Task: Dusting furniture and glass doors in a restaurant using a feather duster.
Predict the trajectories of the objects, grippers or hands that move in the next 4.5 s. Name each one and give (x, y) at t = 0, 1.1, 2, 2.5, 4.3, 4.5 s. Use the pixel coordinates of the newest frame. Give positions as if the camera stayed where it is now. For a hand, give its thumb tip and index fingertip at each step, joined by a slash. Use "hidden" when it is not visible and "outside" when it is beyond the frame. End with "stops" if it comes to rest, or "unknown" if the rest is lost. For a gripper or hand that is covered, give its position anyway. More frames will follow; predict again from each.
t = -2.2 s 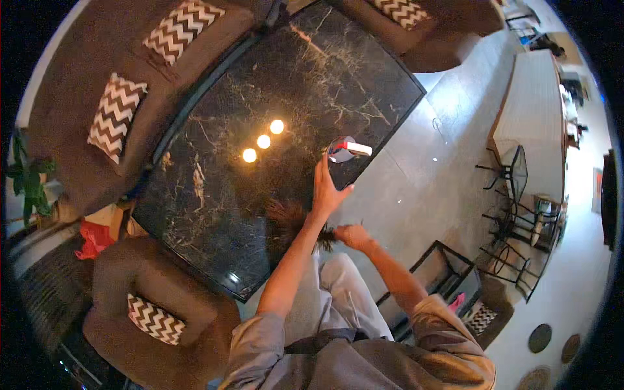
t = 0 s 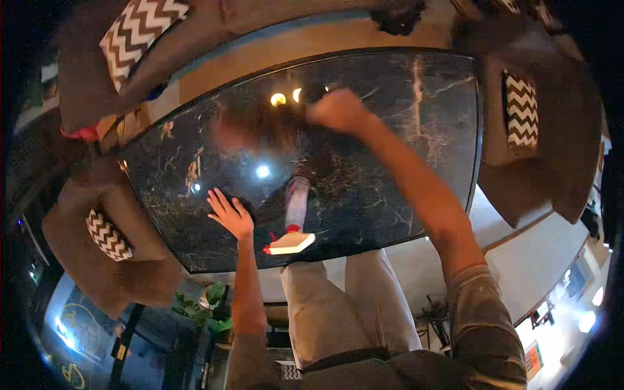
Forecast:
brown feather duster: (261, 127) (180, 170) (402, 54) (458, 157) (344, 85) (316, 137)
left hand: (243, 195)/(223, 186) (242, 194)/(228, 182) (239, 193)/(223, 182) (232, 196)/(213, 185) stops
right hand: (324, 114)/(327, 112) (199, 140)/(206, 129) (397, 94)/(404, 103) (448, 175)/(437, 179) (404, 128)/(404, 122) (355, 133)/(358, 132)

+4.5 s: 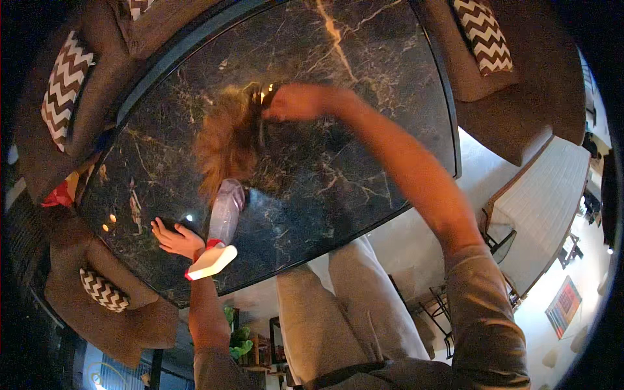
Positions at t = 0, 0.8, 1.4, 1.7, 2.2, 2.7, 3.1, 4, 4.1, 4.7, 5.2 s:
brown feather duster: (230, 132) (299, 230) (166, 125) (131, 199) (174, 269) (112, 213) (217, 299) (227, 279) (261, 257) (304, 157) (415, 65)
left hand: (175, 223)/(157, 217) (178, 219)/(159, 215) (146, 256)/(138, 263) (153, 271)/(162, 270) (154, 268)/(165, 266) (156, 269)/(165, 266) (163, 264)/(165, 262) (155, 268)/(146, 269) (192, 240)/(176, 231) (236, 208)/(209, 196) (244, 208)/(215, 194)
right hand: (272, 111)/(280, 109) (307, 252)/(300, 250) (181, 149)/(181, 165) (156, 208)/(167, 205) (182, 255)/(187, 253) (147, 236)/(148, 229) (223, 290)/(231, 281) (249, 270)/(257, 264) (295, 254)/(301, 248) (353, 193)/(353, 187) (408, 105)/(409, 105)

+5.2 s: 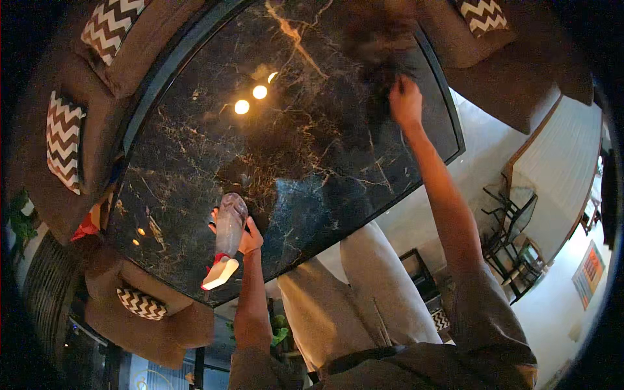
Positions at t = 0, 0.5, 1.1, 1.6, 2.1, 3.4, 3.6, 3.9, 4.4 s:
brown feather duster: (385, 39) (267, 64) (282, 97) (343, 107) (347, 173) (340, 195) (296, 260) (276, 263) (242, 275)
left hand: (248, 216)/(218, 209) (248, 217)/(224, 207) (248, 218)/(220, 208) (248, 213)/(220, 205) (242, 216)/(224, 209) (245, 215)/(217, 207) (233, 217)/(212, 210) (216, 245)/(198, 233) (193, 277)/(182, 276)
right hand: (386, 84)/(388, 83) (314, 102)/(324, 104) (335, 122)/(338, 119) (385, 146)/(389, 149) (390, 202)/(388, 202) (367, 224)/(371, 224) (340, 247)/(341, 243) (316, 261)/(314, 257) (263, 258)/(261, 255)

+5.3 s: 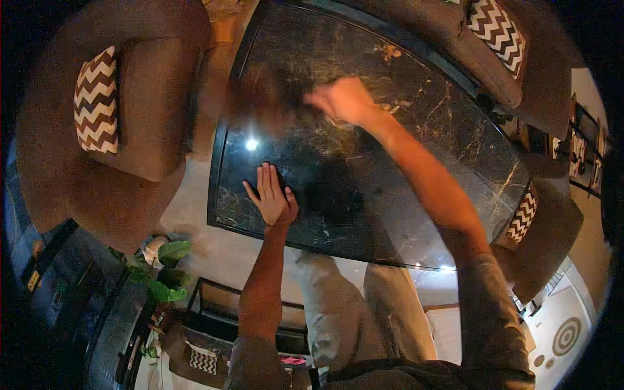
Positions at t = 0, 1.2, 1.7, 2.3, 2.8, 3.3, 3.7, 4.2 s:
brown feather duster: (255, 99) (349, 75) (341, 202) (505, 195) (470, 198) (450, 261) (330, 301) (359, 346)
left hand: (284, 187)/(272, 168) (292, 188)/(279, 168) (289, 182)/(268, 163) (297, 195)/(279, 183) (341, 215)/(316, 211) (364, 204)/(335, 203) (324, 288)/(323, 276) (335, 333)/(322, 330)
right hand: (314, 102)/(317, 97) (356, 118)/(354, 128) (361, 241)/(362, 237) (497, 225)/(492, 226) (464, 234)/(463, 231) (428, 266)/(423, 264) (348, 318)/(352, 311) (385, 362)/(384, 356)

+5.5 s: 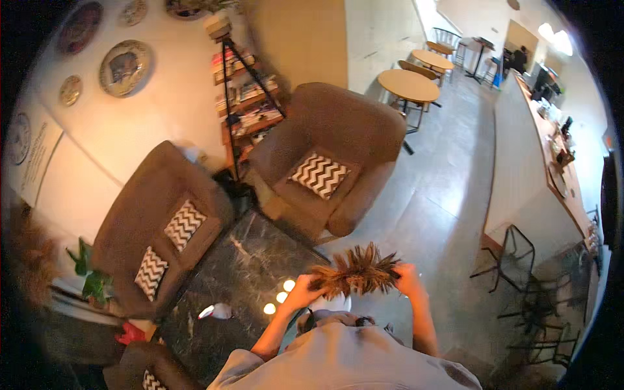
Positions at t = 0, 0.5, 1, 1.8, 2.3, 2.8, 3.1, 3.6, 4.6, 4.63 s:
brown feather duster: (357, 272) (376, 232) (372, 196) (317, 153) (294, 150) (282, 118) (275, 122) (285, 115) (249, 115) (252, 118)
left hand: (325, 289)/(321, 280) (353, 245)/(353, 235) (369, 206)/(375, 208) (324, 162)/(331, 171) (302, 154)/(308, 162) (276, 95)/(269, 87) (263, 82)/(267, 81) (258, 82)/(270, 89) (236, 83)/(243, 87) (238, 85)/(245, 90)
right hand: (391, 278)/(390, 269) (401, 239)/(402, 234) (393, 190)/(389, 190) (337, 166)/(336, 165) (297, 164)/(299, 164) (297, 149)/(296, 145) (297, 148)/(296, 141) (303, 135)/(300, 122) (263, 144)/(268, 137) (266, 147)/(270, 139)

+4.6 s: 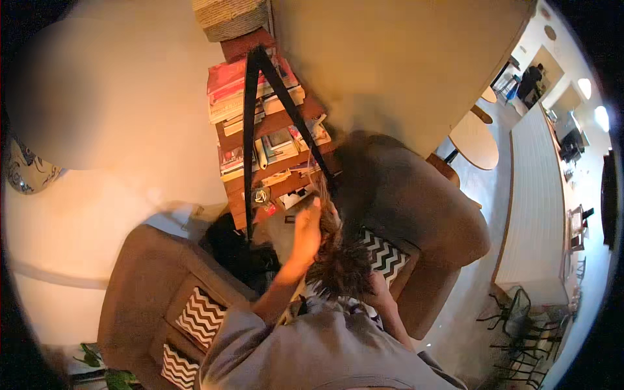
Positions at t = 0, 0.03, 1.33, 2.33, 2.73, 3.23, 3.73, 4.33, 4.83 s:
brown feather duster: (340, 263) (343, 264) (322, 144) (264, 149) (259, 137) (306, 188) (296, 262) (308, 315) (326, 351)
left hand: (318, 201)/(332, 210) (321, 206)/(334, 214) (243, 164)/(252, 167) (212, 159)/(218, 158) (215, 165)/(222, 156) (235, 180)/(245, 172) (264, 264)/(266, 260) (269, 336)/(277, 327) (304, 371)/(296, 372)
right hand: (354, 293)/(357, 278) (355, 294)/(357, 276) (342, 164)/(341, 171) (299, 133)/(303, 131) (304, 124)/(311, 133) (337, 204)/(346, 207) (334, 259)/(333, 256) (330, 309)/(340, 314) (352, 342)/(355, 331)

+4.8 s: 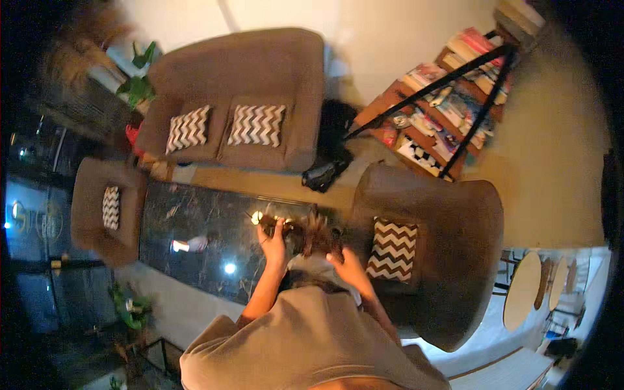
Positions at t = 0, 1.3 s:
brown feather duster: (310, 234) (385, 389)
left hand: (279, 220)/(271, 215) outside/(388, 388)
right hand: (331, 256)/(340, 256) outside

